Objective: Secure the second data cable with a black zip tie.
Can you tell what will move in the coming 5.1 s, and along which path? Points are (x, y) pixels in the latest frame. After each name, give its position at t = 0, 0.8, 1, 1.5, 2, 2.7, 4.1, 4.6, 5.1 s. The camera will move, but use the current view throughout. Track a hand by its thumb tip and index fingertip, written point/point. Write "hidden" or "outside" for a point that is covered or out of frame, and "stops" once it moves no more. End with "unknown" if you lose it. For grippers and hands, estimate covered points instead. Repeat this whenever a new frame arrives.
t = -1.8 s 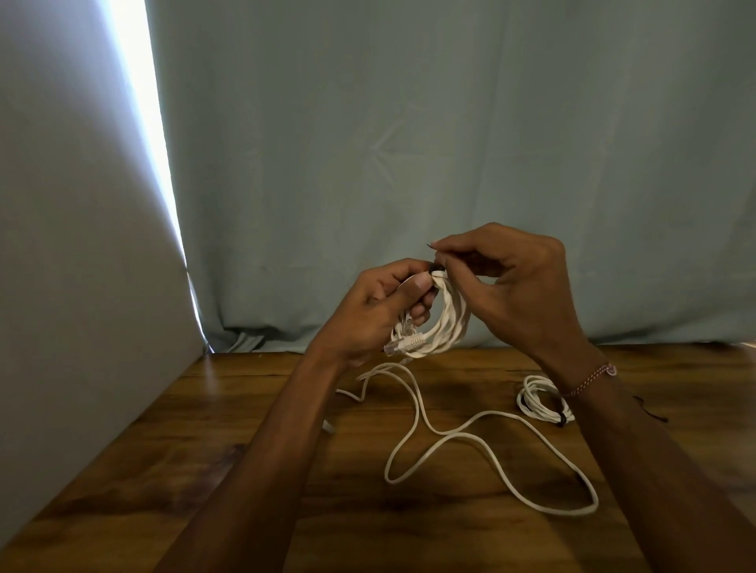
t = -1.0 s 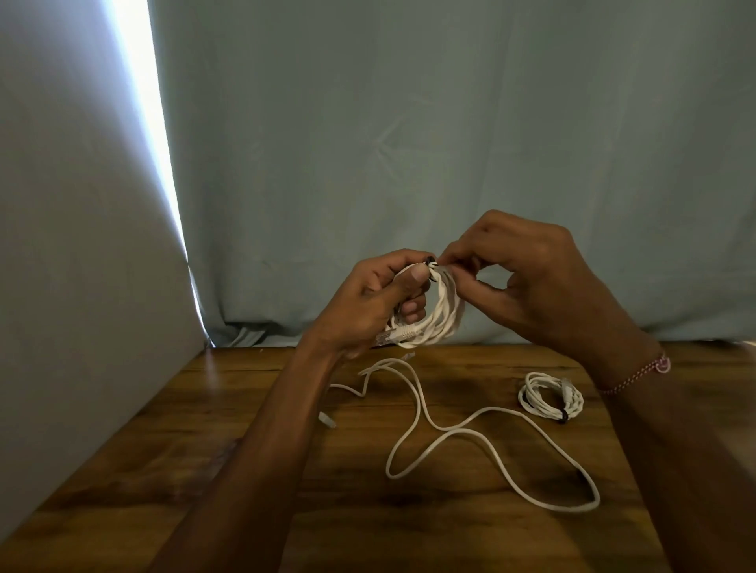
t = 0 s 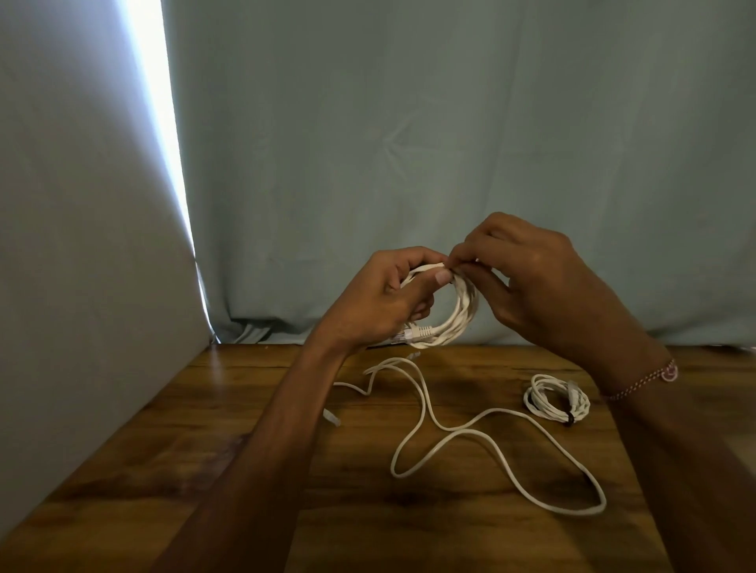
coiled white data cable: (438, 307) (444, 296) (447, 294) (455, 295) (454, 296) (453, 297) (451, 300) (453, 307) (450, 297)
black zip tie: (448, 265) (461, 258) (465, 257) (474, 262) (474, 267) (474, 263) (468, 261) (471, 270) (466, 250)
left hand: (441, 272)/(453, 274) (451, 264)/(459, 258) (455, 262)/(462, 253) (465, 264)/(468, 253) (466, 269)/(467, 259) (465, 267)/(469, 257) (459, 268)/(463, 263) (467, 279)/(469, 272) (461, 267)/(465, 256)
right hand: (464, 270)/(455, 263) (471, 260)/(469, 266) (473, 256)/(470, 261) (478, 263)/(476, 270) (476, 270)/(473, 277) (490, 269)/(485, 262) (494, 261)/(481, 253) (477, 266)/(474, 270) (463, 253)/(465, 237)

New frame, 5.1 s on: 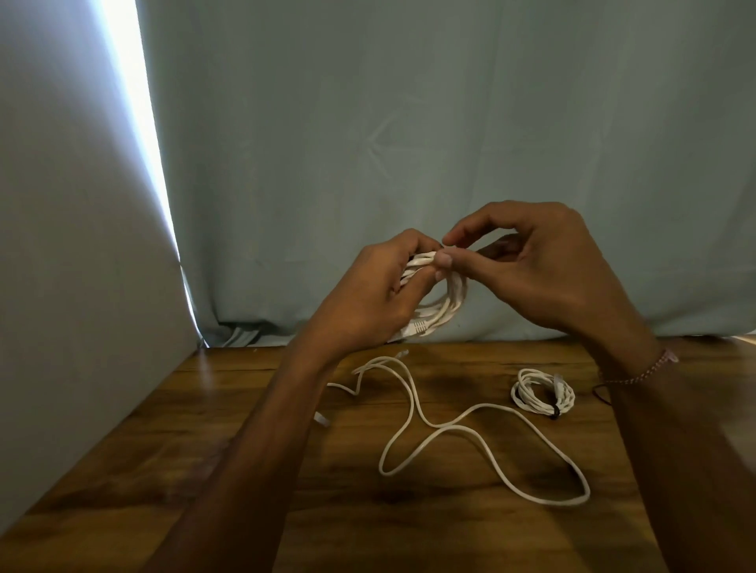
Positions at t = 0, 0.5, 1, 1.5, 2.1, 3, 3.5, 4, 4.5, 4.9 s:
coiled white data cable: (431, 295) (427, 281) (422, 277) (417, 279) (422, 279) (436, 296) (419, 279) (425, 254) (422, 259) (421, 263)
black zip tie: (444, 248) (435, 241) (428, 235) (422, 229) (427, 235) (446, 258) (422, 242) (434, 222) (436, 227) (435, 231)
left hand: (441, 265)/(445, 254) (428, 256)/(433, 246) (419, 243)/(426, 234) (405, 231)/(425, 239) (408, 233)/(429, 242) (427, 251)/(435, 257) (404, 251)/(407, 249) (398, 269)/(401, 268) (394, 275)/(398, 268) (395, 275)/(406, 271)
right hand: (441, 251)/(443, 235) (437, 242)/(448, 238) (432, 241)/(437, 241) (430, 249)/(435, 240) (426, 244)/(448, 225) (427, 268)/(457, 251) (420, 275)/(436, 241) (420, 286)/(413, 266) (417, 267)/(428, 272) (428, 259)/(432, 281)

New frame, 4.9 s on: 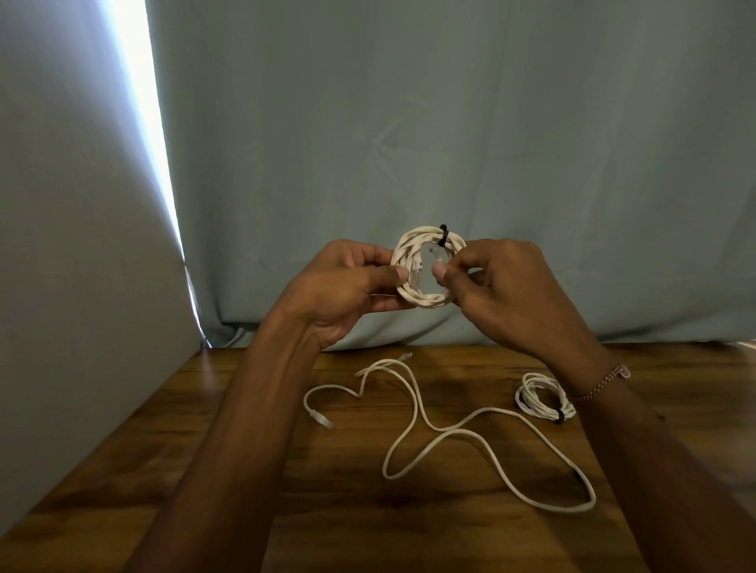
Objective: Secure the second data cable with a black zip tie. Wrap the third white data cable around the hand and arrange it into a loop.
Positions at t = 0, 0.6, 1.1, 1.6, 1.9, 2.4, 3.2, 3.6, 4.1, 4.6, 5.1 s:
coiled white data cable: (429, 267) (445, 271) (442, 264) (442, 271) (443, 291) (443, 285) (475, 307) (477, 316) (467, 307) (452, 313) (477, 327)
black zip tie: (443, 235) (469, 241) (477, 251) (473, 288) (465, 318) (458, 314) (486, 335) (483, 345) (473, 333) (446, 342) (475, 351)
left hand: (403, 279)/(413, 275) (418, 278)/(427, 263) (409, 281)/(419, 252) (400, 262)/(411, 261) (414, 275)/(415, 267) (418, 273)/(412, 266) (448, 307)/(455, 308) (449, 311)/(462, 316) (454, 280)/(475, 289) (446, 290)/(447, 316) (440, 304)/(449, 328)
right hand: (437, 263)/(439, 285) (435, 286)/(425, 286) (474, 223)/(454, 255) (463, 265)/(461, 241) (452, 266)/(461, 260) (454, 268)/(461, 252) (493, 292)/(494, 288) (480, 286)/(468, 270) (473, 271)/(467, 267) (465, 292)/(464, 271) (500, 327)/(500, 324)

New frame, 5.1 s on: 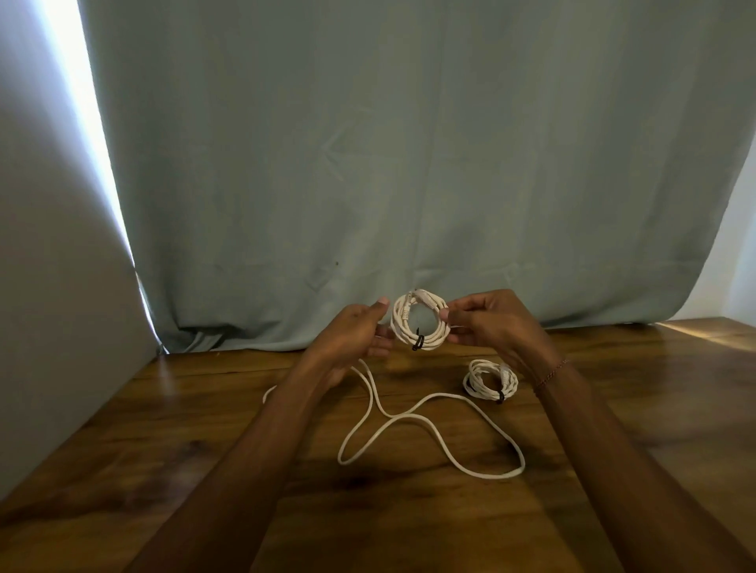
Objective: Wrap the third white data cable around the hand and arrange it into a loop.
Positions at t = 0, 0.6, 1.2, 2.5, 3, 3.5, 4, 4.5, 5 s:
coiled white data cable: (421, 319) (434, 368) (430, 373) stops
black zip tie: (419, 341) (426, 383) stops
long white data cable: (396, 416) (403, 419) (372, 387) (355, 358) (305, 348) (295, 360) (327, 332) (340, 373) (333, 370)
left hand: (387, 299)/(396, 322) (426, 418)/(416, 413) (391, 304)/(385, 322) (318, 238)/(324, 262) (323, 238)/(317, 268) (331, 235)/(353, 270) (311, 237)/(319, 259) (294, 210)/(327, 254) (301, 208)/(356, 249)
right hand: (441, 318)/(442, 315) (440, 360)/(456, 364) (406, 291)/(415, 311) (389, 181)/(371, 177) (354, 179)/(354, 200) (316, 203)/(296, 207) (389, 159)/(380, 179) (328, 231)/(322, 243) (338, 233)/(336, 260)

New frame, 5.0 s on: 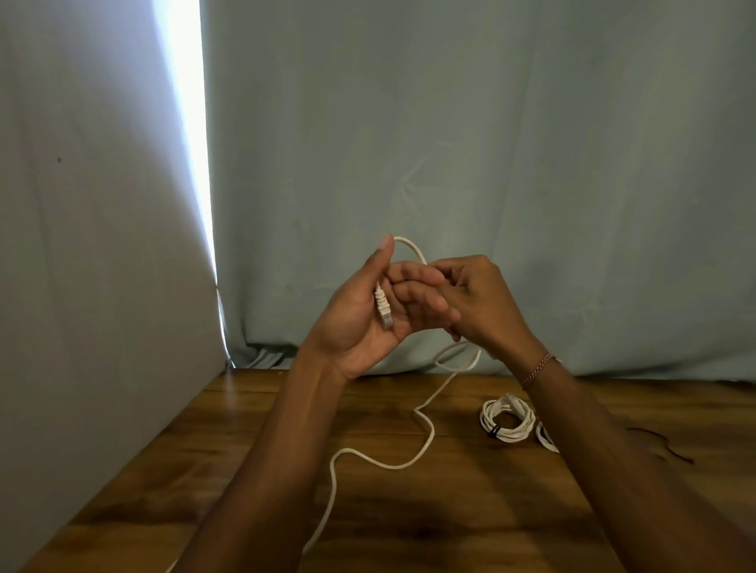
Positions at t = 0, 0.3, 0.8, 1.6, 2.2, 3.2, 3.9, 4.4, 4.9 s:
long white data cable: (418, 410) (422, 408) (425, 407) (424, 407) (437, 414) (499, 409) (457, 299) (452, 306) (433, 312)
left hand: (396, 243)/(453, 286) (425, 263)/(477, 267) (432, 279)/(479, 269) (428, 270)/(427, 234) (411, 242)/(449, 245) (436, 282)/(444, 269) (448, 262)/(503, 339) (508, 315)/(537, 356) (489, 282)/(546, 302)
right hand: (424, 267)/(418, 294) (419, 333)/(420, 322) (416, 346)/(427, 354) (406, 353)/(415, 338) (420, 314)/(419, 307) (447, 322)/(445, 301) (485, 258)/(491, 249) (476, 282)/(464, 266) (445, 337)/(431, 344)

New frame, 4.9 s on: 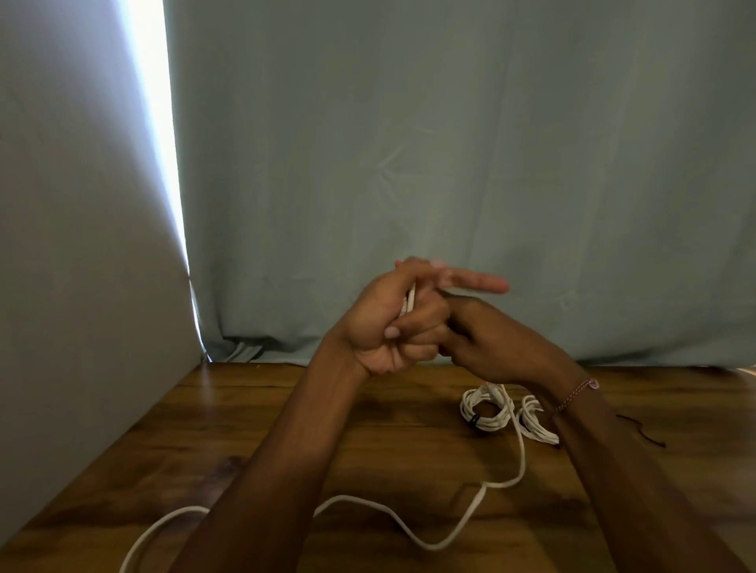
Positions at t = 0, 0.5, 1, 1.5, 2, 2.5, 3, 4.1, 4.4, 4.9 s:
long white data cable: (409, 300) (403, 294) (419, 303) (433, 301) (429, 299) (390, 292) (380, 298) (415, 308) (417, 303) (404, 286)
left hand: (464, 267)/(522, 287) (409, 250)/(432, 225) (430, 258)/(448, 260) (432, 237)/(500, 292) (425, 231)/(467, 312) (406, 238)/(443, 223) (393, 246)/(412, 226) (408, 231)/(468, 335) (437, 243)/(476, 335) (440, 253)/(500, 265)
right hand: (422, 326)/(408, 334) (417, 349)/(410, 344) (431, 308)/(430, 271) (467, 263)/(469, 252) (473, 278)/(444, 240) (418, 352)/(390, 313) (416, 336)/(413, 299) (457, 268)/(451, 248) (454, 291)/(421, 253) (427, 331)/(414, 318)

